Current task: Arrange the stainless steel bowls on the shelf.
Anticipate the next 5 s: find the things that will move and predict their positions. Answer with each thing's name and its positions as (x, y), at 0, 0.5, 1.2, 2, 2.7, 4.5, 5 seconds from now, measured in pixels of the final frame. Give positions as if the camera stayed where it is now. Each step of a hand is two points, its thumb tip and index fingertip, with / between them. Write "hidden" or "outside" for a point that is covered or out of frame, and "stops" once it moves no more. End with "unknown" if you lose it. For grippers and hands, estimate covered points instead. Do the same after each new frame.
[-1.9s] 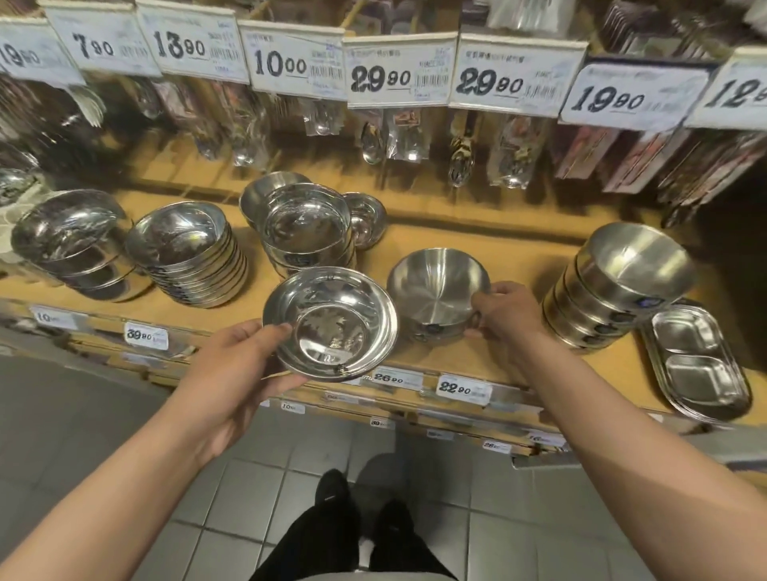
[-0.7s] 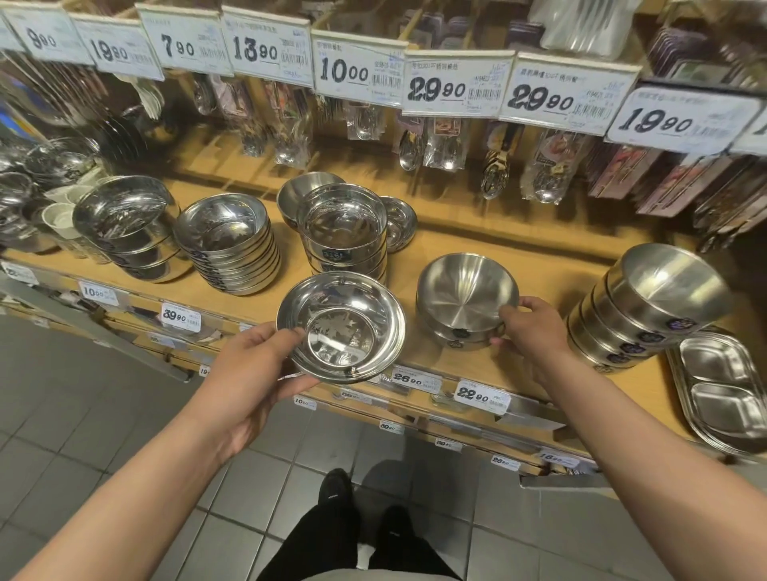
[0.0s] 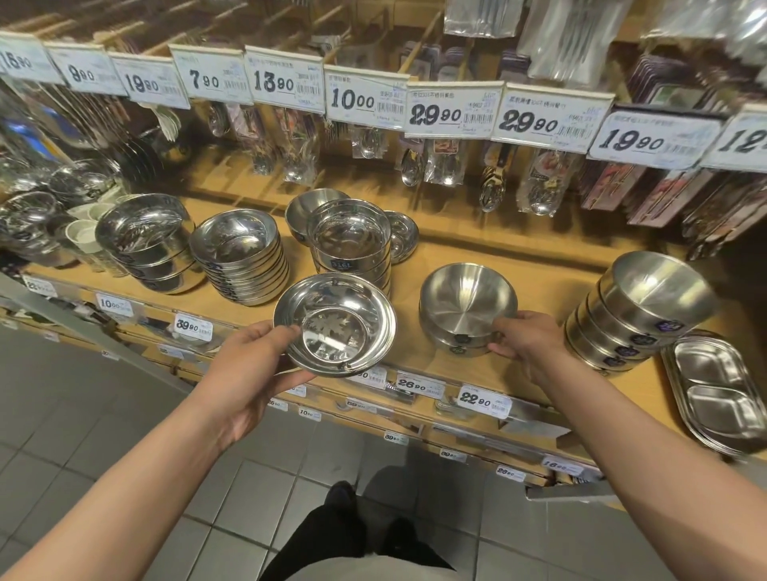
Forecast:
shiny shallow steel bowl: (334, 323) (342, 323) (287, 301) (150, 226) (218, 221) stops
left hand: (298, 330)/(310, 332) (304, 330)/(315, 329) (258, 308)/(271, 311) (134, 230)/(151, 242) (199, 217)/(207, 224) (238, 181)/(237, 186) (298, 221)/(298, 223)
right hand: (490, 326)/(497, 322) (492, 321)/(510, 310) (420, 313)/(419, 310) (208, 240)/(215, 233) (266, 237)/(261, 230) (269, 248)/(270, 238) (295, 302)/(290, 290)

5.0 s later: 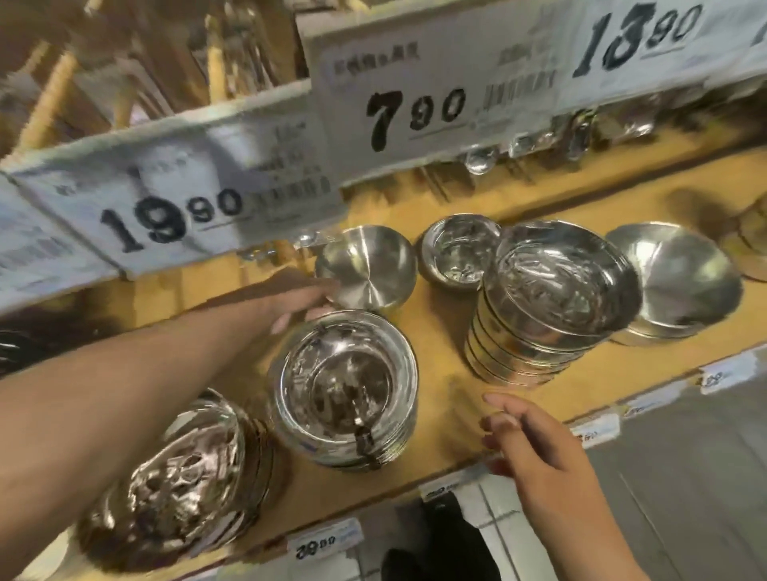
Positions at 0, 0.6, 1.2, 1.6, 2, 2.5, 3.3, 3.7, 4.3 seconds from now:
brushed steel bowl: (366, 270) (328, 294) (196, 331) (130, 329) (62, 353) outside (600, 430) (561, 456) (522, 482)
left hand: (339, 294)/(340, 297) (282, 328)/(288, 327) (162, 349)/(165, 366) (93, 358)/(112, 358) (5, 388)/(9, 396) outside (462, 522)/(454, 452) unknown
right hand: (494, 417)/(477, 404) (500, 434)/(483, 419) (482, 429)/(460, 419) (501, 441)/(473, 435) (518, 429)/(495, 421) (729, 471)/(730, 469) (693, 219)/(675, 216) (533, 227)/(522, 234) (516, 246)/(519, 250)

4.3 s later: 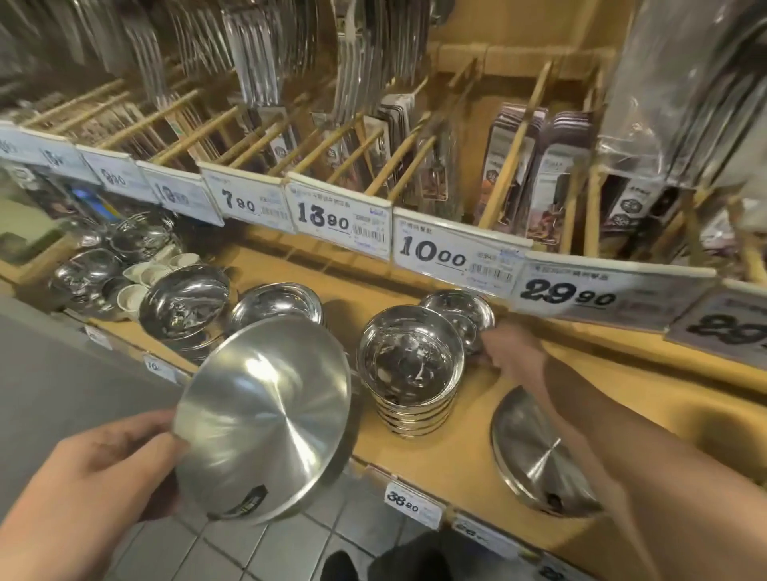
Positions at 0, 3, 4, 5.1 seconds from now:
brushed steel bowl: (266, 418) hidden (52, 297) (18, 326)
shiny shallow steel bowl: (458, 320) hidden (279, 313) (278, 319)

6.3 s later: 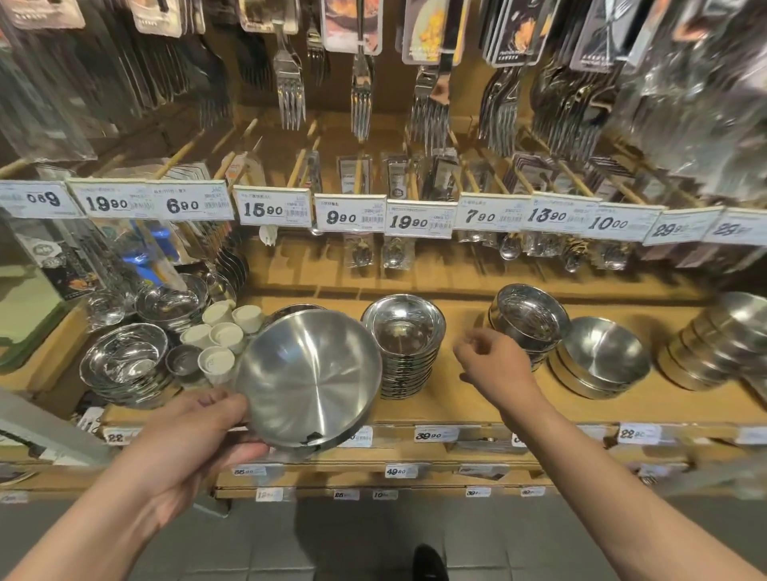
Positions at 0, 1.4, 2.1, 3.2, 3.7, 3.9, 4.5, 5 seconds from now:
brushed steel bowl: (308, 380) (624, 330) (609, 338) stops
left hand: (253, 412)/(267, 412) (613, 340)/(598, 334) (613, 352)/(587, 351) (571, 343)/(582, 345) (612, 357)/(619, 357) (625, 356)/(629, 357) (632, 415)/(638, 418) (591, 521)/(608, 524)
right hand: (453, 338)/(462, 332) (663, 329)/(650, 322) (645, 335)/(631, 325) (644, 342)/(627, 321) (734, 352)/(717, 356) outside outside outside

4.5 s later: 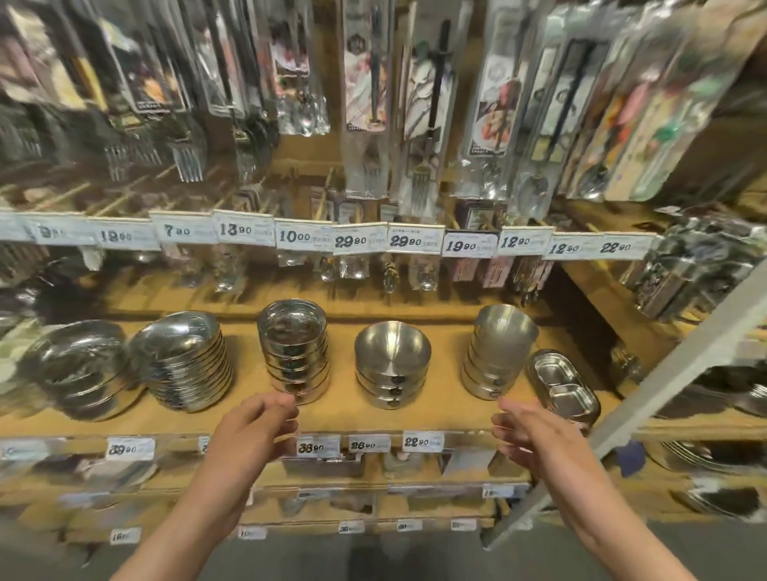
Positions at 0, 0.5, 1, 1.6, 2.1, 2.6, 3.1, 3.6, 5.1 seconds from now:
shiny shallow steel bowl: (175, 340) (175, 340) (175, 340) (175, 340) (175, 340) (175, 340) (175, 340) (178, 346) (476, 387)
stack of shallow steel bowls: (183, 363) (183, 363) (183, 363) (183, 363) (183, 363) (183, 363) (183, 363) (183, 364) (472, 406)
left hand: (286, 398)/(299, 403) (189, 490)/(202, 491) (133, 530)/(150, 520) (133, 512)/(145, 507) (217, 448)/(228, 446) (128, 410)/(141, 404) (134, 365)/(164, 356) (134, 358)/(164, 350) (429, 385)/(448, 381)
right hand: (509, 406)/(492, 409) (477, 454)/(458, 452) (452, 460)/(433, 461) (440, 449)/(422, 447) (437, 428)/(424, 431) (288, 408)/(281, 404) (224, 337)/(219, 334) (221, 343)/(201, 336) (511, 396)/(488, 388)

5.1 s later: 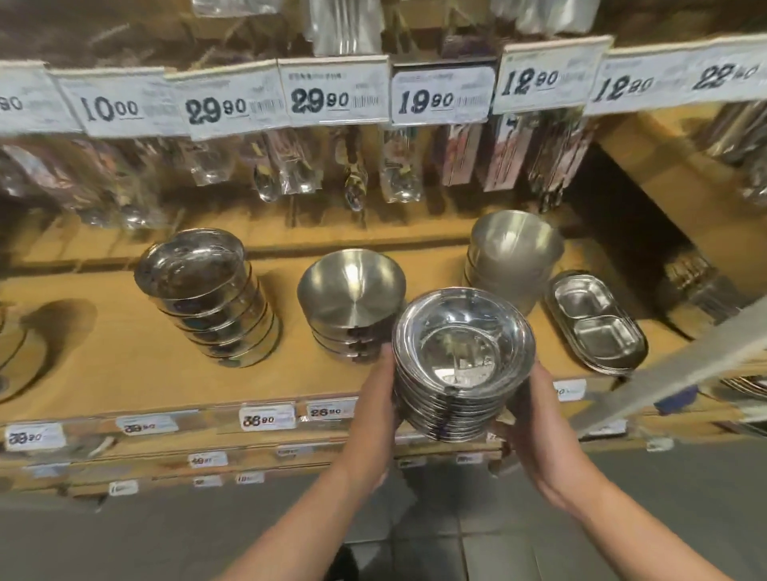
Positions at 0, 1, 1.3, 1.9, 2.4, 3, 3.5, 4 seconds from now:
shiny shallow steel bowl: (464, 341) (409, 292) (407, 284) stops
stack of shallow steel bowls: (460, 365) (410, 315) (408, 307) stops
stack of deep polished steel bowls: (209, 297) (209, 297) (209, 297) (209, 297) (209, 297) (222, 293) (197, 271) (192, 264)
left hand: (394, 342)/(425, 333) (351, 297)/(379, 297) (346, 287)/(365, 295) (261, 378)/(274, 378) (163, 327)/(182, 321) (167, 299)/(211, 303) (155, 278)/(177, 284) (137, 280)/(165, 276)
right hand: (519, 350)/(485, 337) (456, 297)/(427, 292) (446, 285)/(421, 281) (418, 377)/(396, 380) (266, 316)/(280, 306) (248, 292)/(241, 288) (223, 271)/(209, 264) (227, 276)/(220, 263)

